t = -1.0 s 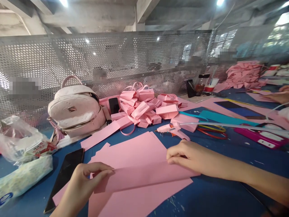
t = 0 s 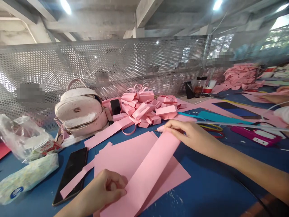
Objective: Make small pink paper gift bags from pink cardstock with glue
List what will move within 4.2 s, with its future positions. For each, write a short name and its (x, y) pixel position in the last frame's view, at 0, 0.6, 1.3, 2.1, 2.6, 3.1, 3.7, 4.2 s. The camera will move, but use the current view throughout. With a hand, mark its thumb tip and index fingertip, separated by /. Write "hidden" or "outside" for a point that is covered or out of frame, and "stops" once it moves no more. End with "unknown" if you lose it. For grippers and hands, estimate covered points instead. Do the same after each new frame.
creased pink cardstock sheet: (149, 171) (122, 164) (127, 160) (122, 162) (119, 166) (124, 164) (132, 169) (126, 168)
left hand: (127, 191)/(120, 197) (115, 164)/(109, 171) (112, 168)/(116, 168) (101, 176)/(110, 168) (101, 166)/(107, 167) (115, 181)/(113, 176) (121, 178)/(127, 163) (106, 166)/(118, 157)
right hand: (168, 128)/(164, 132) (134, 155)/(123, 148) (155, 168)/(146, 144) outside/(112, 182) outside (133, 168)/(129, 159) (138, 169)/(140, 172) (136, 181)/(144, 177)

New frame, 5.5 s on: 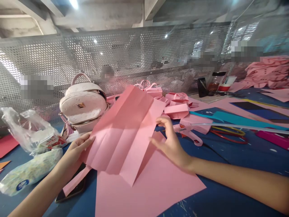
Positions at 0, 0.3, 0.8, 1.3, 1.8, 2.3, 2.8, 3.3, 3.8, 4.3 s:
creased pink cardstock sheet: (126, 134) (128, 143) (126, 155) (127, 157) (134, 185) (127, 184) (128, 161) (123, 181) (120, 184) (143, 165)
left hand: (98, 135)/(102, 130) (109, 148)/(113, 134) (112, 148)/(115, 146) (109, 151)/(113, 150) (110, 163)/(114, 166) (108, 152)/(114, 137) (115, 151)/(120, 152) (119, 168)/(122, 155) (110, 167)/(123, 147) unknown
right hand: (149, 135)/(155, 123) (151, 130)/(154, 116) (145, 143)/(145, 120) (144, 148)/(139, 144) (149, 140)/(148, 152) (156, 187)/(135, 169) (144, 179)/(130, 153) (142, 152)/(142, 149) (144, 156)/(147, 141) (176, 176)/(166, 177)

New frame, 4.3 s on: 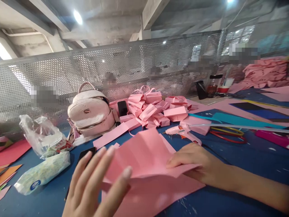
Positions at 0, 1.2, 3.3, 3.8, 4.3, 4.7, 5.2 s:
creased pink cardstock sheet: (144, 163) (152, 178) hidden (142, 164) stops
right hand: (173, 171)/(164, 173) (171, 164)/(172, 162) unknown

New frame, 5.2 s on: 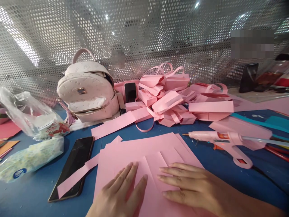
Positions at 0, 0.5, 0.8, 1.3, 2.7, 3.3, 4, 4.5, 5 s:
creased pink cardstock sheet: (153, 182) (153, 186) (153, 187) (154, 189) (166, 206) (163, 204) (156, 196) (154, 196) (163, 198)
left hand: (133, 193)/(144, 175) (134, 197)/(147, 180) (132, 191)/(144, 175) (122, 176)/(118, 166) (119, 168)/(115, 169) (119, 168)/(115, 167) (117, 167)/(122, 158) (121, 166)/(124, 157) (124, 168)/(123, 162)
right hand: outside/(164, 198) outside/(168, 201) outside/(167, 201) outside/(167, 201) (197, 167)/(224, 179) (195, 164)/(223, 176) (184, 162)/(178, 146) (168, 201)/(149, 177) (138, 161)/(130, 153)

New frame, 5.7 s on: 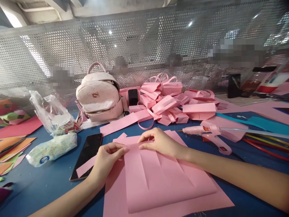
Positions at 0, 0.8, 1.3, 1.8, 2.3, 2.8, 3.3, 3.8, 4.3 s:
left hand: (132, 149)/(128, 151) (132, 151)/(129, 151) (131, 150)/(129, 151) (129, 152)/(132, 149) (127, 151)/(134, 151) (137, 194)/(152, 188) outside outside/(164, 213) (169, 214)/(198, 204)
right hand: (139, 147)/(139, 147) (139, 150)/(139, 146) (139, 149)/(139, 147) (140, 150)/(138, 150) (140, 150)/(138, 152) (140, 150)/(138, 155) stops

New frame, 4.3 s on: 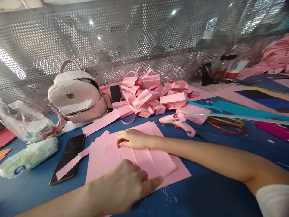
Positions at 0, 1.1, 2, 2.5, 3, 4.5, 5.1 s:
creased pink cardstock sheet: (137, 162) (134, 166) (127, 174) (136, 190) (125, 179) (129, 176) (123, 181)
left hand: (139, 191)/(162, 179) (140, 196)/(155, 179) (96, 171)/(113, 160) (110, 151)/(115, 157) (85, 158)/(91, 171) (92, 158)/(104, 154) unknown
right hand: (121, 143)/(118, 149) (121, 143)/(118, 149) (121, 138)/(125, 138) (125, 151)/(129, 154) (144, 139)/(150, 140) (147, 130)/(144, 128) (126, 137)/(122, 136)

